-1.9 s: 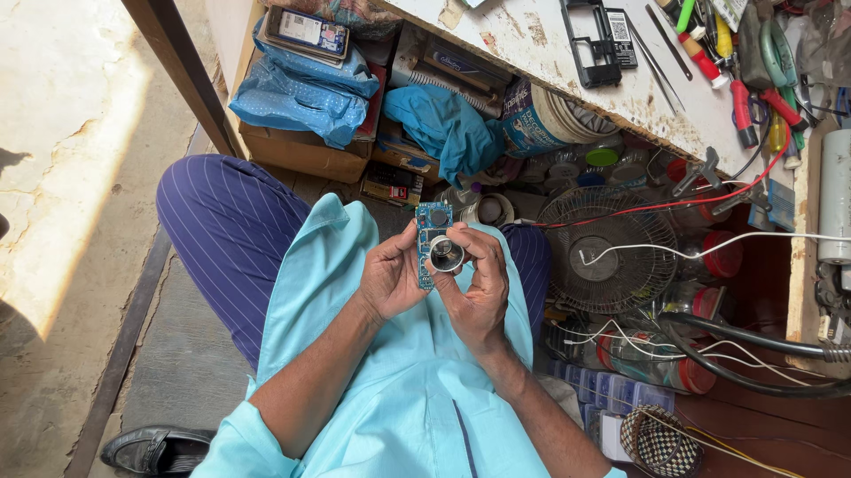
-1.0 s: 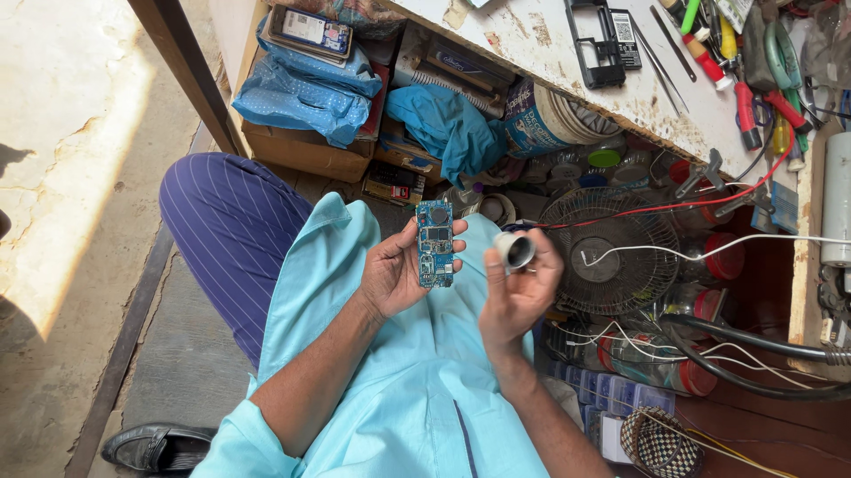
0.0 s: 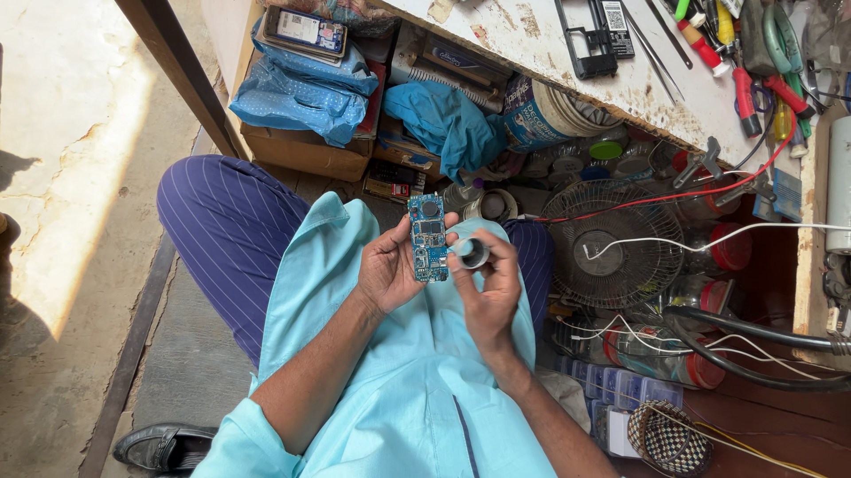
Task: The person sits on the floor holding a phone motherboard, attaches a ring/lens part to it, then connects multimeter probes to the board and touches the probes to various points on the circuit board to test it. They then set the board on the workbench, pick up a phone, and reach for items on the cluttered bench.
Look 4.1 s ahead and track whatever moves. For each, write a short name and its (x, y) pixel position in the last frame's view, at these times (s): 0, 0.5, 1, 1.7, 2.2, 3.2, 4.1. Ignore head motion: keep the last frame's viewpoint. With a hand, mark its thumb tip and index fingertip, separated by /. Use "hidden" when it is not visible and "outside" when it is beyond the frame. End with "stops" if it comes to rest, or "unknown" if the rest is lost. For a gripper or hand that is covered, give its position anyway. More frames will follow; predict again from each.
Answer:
small grey magnifying loupe: (471, 252) (440, 255) (441, 253) (437, 252) stops
right hand: (452, 262)/(477, 234) (424, 266)/(442, 235) (427, 266)/(446, 235) (423, 264)/(440, 234) stops

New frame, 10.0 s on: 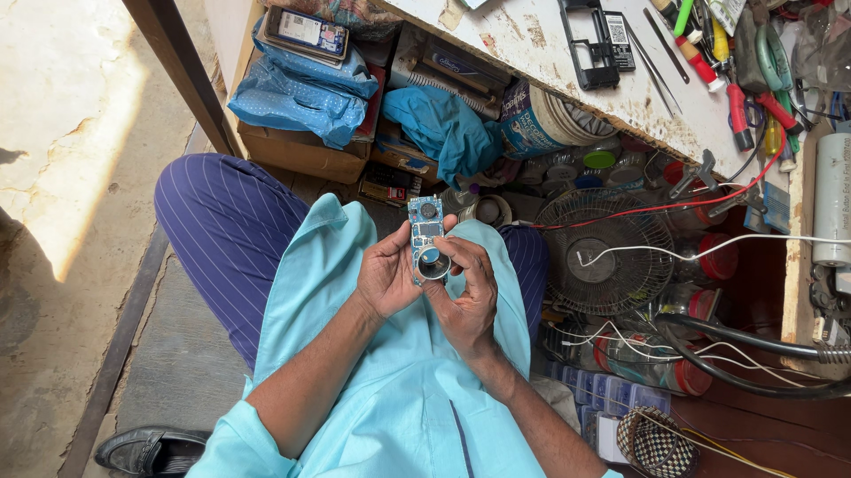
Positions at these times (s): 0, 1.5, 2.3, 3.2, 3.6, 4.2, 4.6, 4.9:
small grey magnifying loupe: (433, 262) (433, 261) (551, 232) (705, 69) (764, 108) (462, 271) (443, 274) (443, 277)
left hand: (404, 223)/(442, 213) (404, 222)/(446, 215) (403, 221)/(438, 209) (411, 225)/(430, 218) stops
right hand: (419, 277)/(438, 246) (420, 277)/(439, 244) (531, 237)/(565, 210) (712, 77)/(737, 63) (741, 137)/(799, 103) (447, 287)/(468, 251) (431, 284)/(448, 258) (430, 287)/(449, 260)

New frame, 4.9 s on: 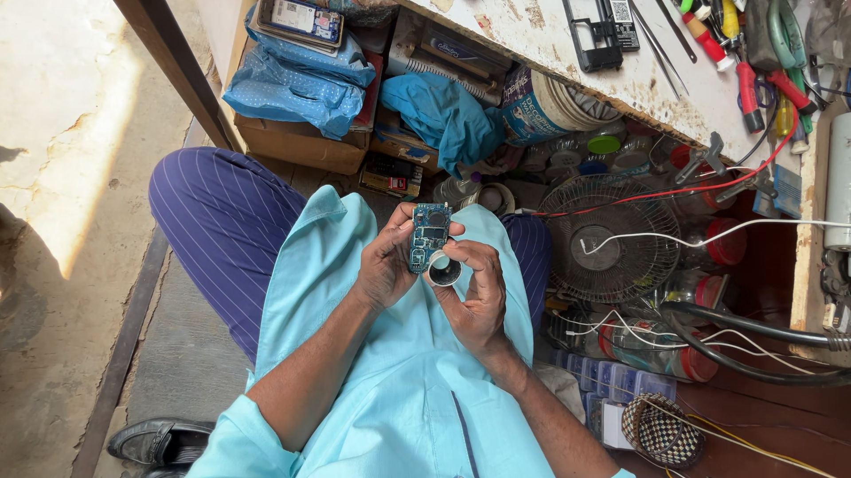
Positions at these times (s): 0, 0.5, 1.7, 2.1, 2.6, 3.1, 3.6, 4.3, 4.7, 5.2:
small grey magnifying loupe: (443, 268) (446, 271) (476, 274) (494, 266) (503, 251) (707, 36) (667, 25) stops
multimeter probe with red lead: hidden hidden hidden hidden hidden hidden hidden (538, 199) (520, 204) (523, 208)
right hand: (429, 279)/(448, 252) (430, 282)/(450, 253) (453, 282)/(484, 254) (476, 276)/(506, 249) (482, 260)/(512, 228) (725, 43)/(758, 13) (628, 163)/(625, 165) (527, 182)/(534, 176) (532, 186)/(537, 177) (583, 194)/(579, 188)

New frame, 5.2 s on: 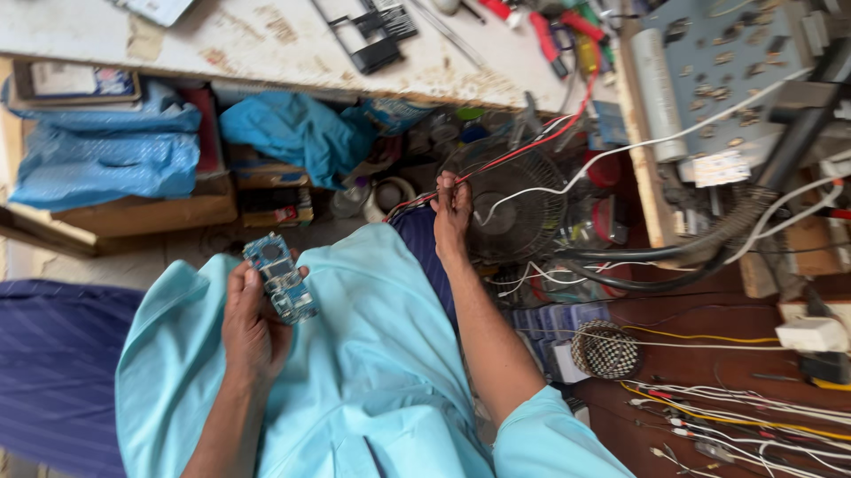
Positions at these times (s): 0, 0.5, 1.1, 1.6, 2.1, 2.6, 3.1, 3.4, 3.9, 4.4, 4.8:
blue phone motherboard: (281, 279) (287, 279) (293, 280) (302, 281) (308, 284) (308, 285) (303, 281) (285, 278) (258, 272) (291, 197) (316, 57)
multimeter probe with red lead: (395, 212) (429, 202) (472, 235) (472, 267) (476, 269) (448, 213) (443, 179) (393, 193) (306, 260) (435, 178) outside
black phone mid-frame housing: (366, 24) (366, 24) (366, 24) (366, 24) (366, 24) (366, 24) (366, 24) (366, 24) (366, 24) (366, 24) outside
left hand: (248, 273)/(263, 256) (255, 272)/(271, 258) (263, 271)/(278, 258) (274, 271)/(288, 260) (283, 274)/(296, 262) (281, 274)/(296, 264) (278, 269)/(293, 260) (255, 268)/(269, 254) (224, 263)/(237, 248) (268, 184)/(264, 165) (294, 58)/(268, 17)
right hand: (447, 178)/(444, 172) (483, 177)/(479, 162) (462, 224)/(458, 223) (501, 254)/(492, 245) (486, 250)/(481, 245) (467, 221)/(496, 208) (441, 159)/(454, 144) (375, 187)/(377, 182) (306, 244)/(302, 244) (411, 166)/(412, 167) (354, 6)/outside

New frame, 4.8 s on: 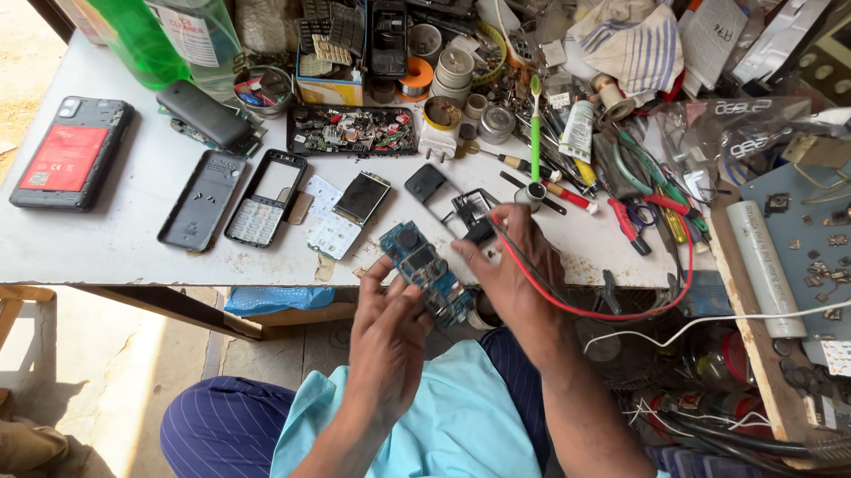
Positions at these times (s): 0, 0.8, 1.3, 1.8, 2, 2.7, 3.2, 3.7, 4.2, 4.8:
blue phone motherboard: (425, 274) (452, 242) (459, 247) stops
multimeter probe with red lead: (489, 222) (530, 278) (530, 269) (524, 321) (496, 341) (447, 323) (433, 263) (407, 272) (417, 268) (420, 265)
multimeter probe with black lead: hidden hidden hidden (523, 333) (501, 343) (500, 366) (559, 300) (550, 235) (529, 234) (524, 235)
black phone mid-frame housing: (455, 206) (466, 185) stops
left hand: (410, 292)/(397, 255) (433, 257)/(427, 234) (421, 301)/(420, 269) (490, 369)/(478, 316) (456, 355)/(466, 317) (422, 353)/(444, 310) (430, 272)/(447, 244) (418, 283)/(418, 256) (423, 283)/(427, 252) (424, 279)/(425, 246)
right hand: (453, 244)/(496, 213) (479, 290)/(508, 253) (497, 271)/(521, 227) (557, 303)/(515, 277) (548, 299)/(505, 275) (480, 381)/(467, 299) (540, 300)/(552, 291) (537, 221)/(537, 211) (503, 233)/(511, 222) (498, 231)/(508, 220)

